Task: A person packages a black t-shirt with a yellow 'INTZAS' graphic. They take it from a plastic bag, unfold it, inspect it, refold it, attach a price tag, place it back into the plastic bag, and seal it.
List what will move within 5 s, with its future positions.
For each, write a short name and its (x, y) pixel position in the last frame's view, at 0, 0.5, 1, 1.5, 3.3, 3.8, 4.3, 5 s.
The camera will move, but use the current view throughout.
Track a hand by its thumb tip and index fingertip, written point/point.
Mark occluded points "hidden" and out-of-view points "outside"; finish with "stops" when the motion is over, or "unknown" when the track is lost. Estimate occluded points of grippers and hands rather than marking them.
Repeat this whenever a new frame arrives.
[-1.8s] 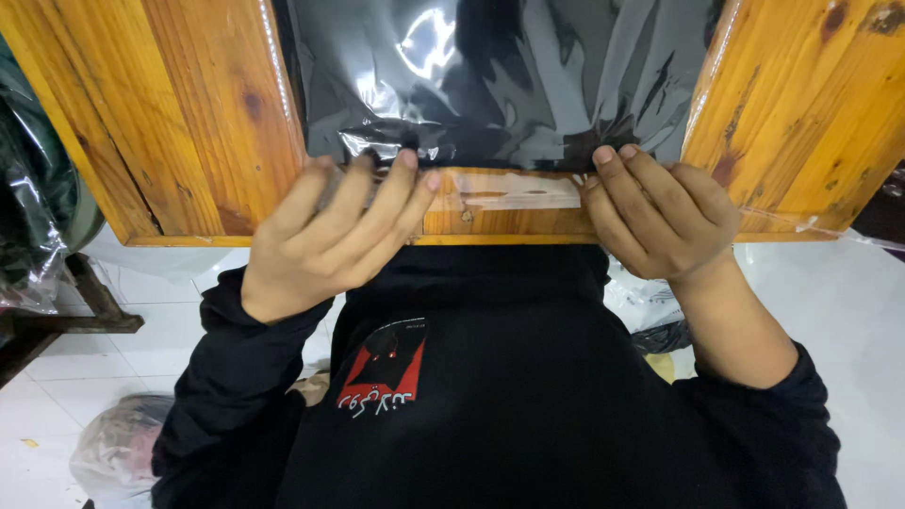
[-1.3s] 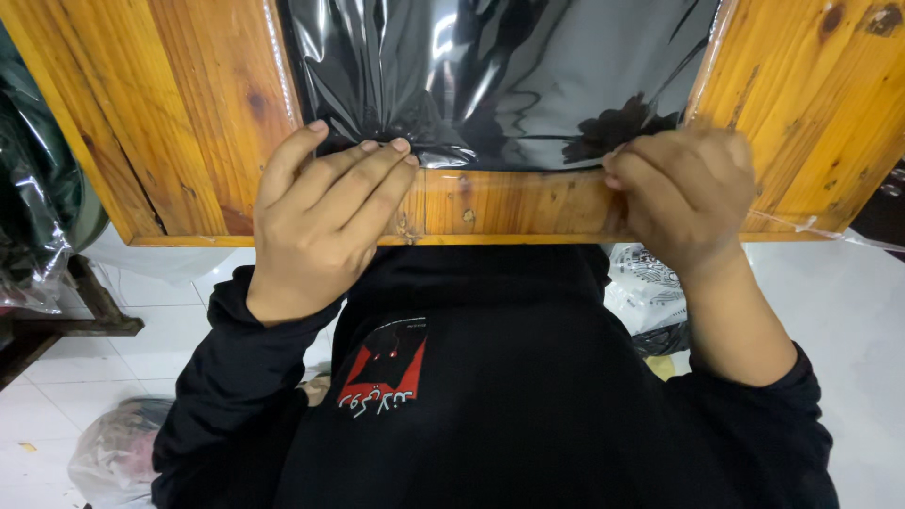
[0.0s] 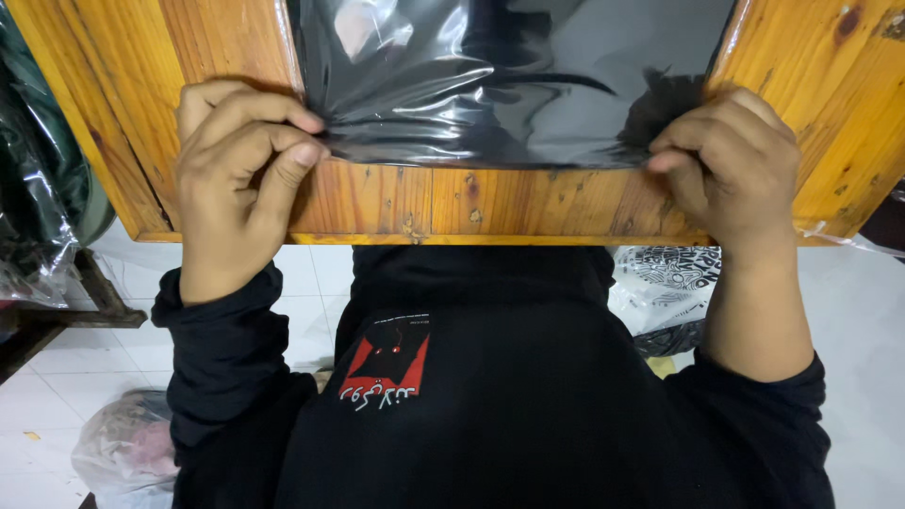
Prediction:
bagged dark t-shirt with price tag: (506, 73) (504, 73) (503, 76) (520, 81) (815, 52) outside outside outside
left hand: (315, 135)/(323, 152) (316, 131)/(316, 148) (318, 125)/(274, 115) (528, 158)/(521, 37) unknown
right hand: (646, 167)/(662, 147) (678, 145)/(690, 149) (682, 127)/(730, 108) (584, 123)/outside outside outside outside outside

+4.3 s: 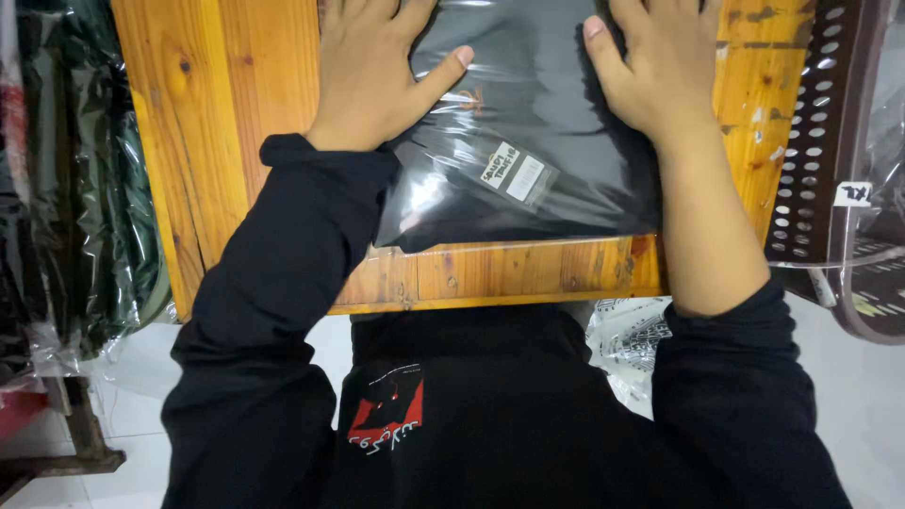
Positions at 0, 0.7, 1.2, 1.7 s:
bagged dark t-shirt with price tag: (526, 102) (516, 107) (542, 100) (516, 134)
left hand: (462, 42)/outside (456, 44)/outside (445, 128)/(406, 34) (367, 161)/(311, 56)
right hand: (595, 21)/(611, 1) (603, 22)/outside (655, 109)/(707, 46) (658, 171)/(691, 113)

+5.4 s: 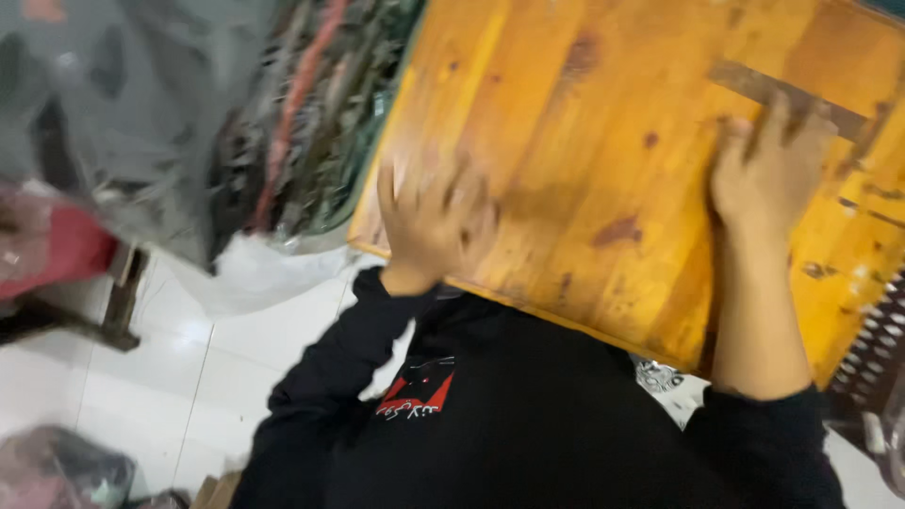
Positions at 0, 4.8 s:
left hand: (484, 204)/(482, 174) (577, 41)/(591, 24)

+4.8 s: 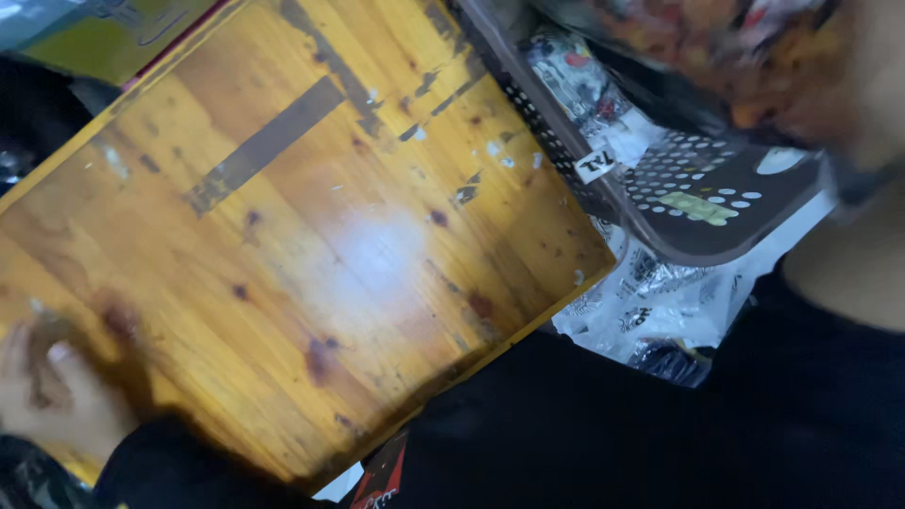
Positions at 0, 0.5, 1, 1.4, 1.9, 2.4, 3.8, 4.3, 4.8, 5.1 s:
black t-shirt with cartoon graphic: hidden (291, 284) (299, 259) (287, 234) (288, 274) (280, 280) (343, 209) (211, 361) (141, 506) (141, 506)
clear plastic bag: hidden (322, 255) (289, 268) (280, 241) (284, 277) (279, 281) (163, 392) outside outside (324, 459)
left hand: (65, 345)/(52, 327) (170, 308)/(83, 266) (205, 283)/(133, 227) (173, 259)/(104, 225) (179, 307)/(163, 251) (155, 315)/(147, 252) (97, 477)/(61, 424) outside outside outside/(296, 438)

